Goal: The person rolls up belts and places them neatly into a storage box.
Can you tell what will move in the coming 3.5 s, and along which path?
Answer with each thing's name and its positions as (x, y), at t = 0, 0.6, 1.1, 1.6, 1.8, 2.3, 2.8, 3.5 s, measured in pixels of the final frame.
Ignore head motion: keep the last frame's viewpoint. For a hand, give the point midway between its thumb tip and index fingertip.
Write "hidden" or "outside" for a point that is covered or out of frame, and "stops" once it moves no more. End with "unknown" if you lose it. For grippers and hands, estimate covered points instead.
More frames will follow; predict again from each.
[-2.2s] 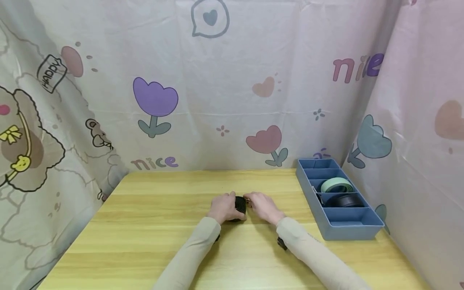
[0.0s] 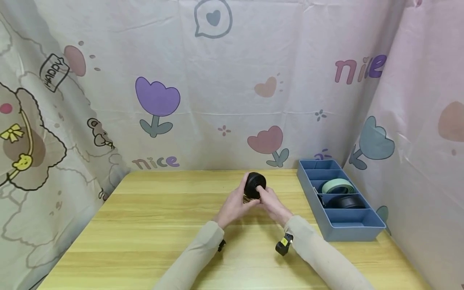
black belt with gold buckle: (254, 185) (255, 193) (263, 193) (276, 195) (290, 191) (327, 194) (352, 210) (344, 215)
left hand: (250, 188) (250, 195) (250, 191) (268, 195) (274, 205) (293, 234) (312, 227) (327, 242)
right hand: (250, 191) (254, 190) (255, 197) (270, 196) (284, 192) (321, 194) (350, 207) (341, 213)

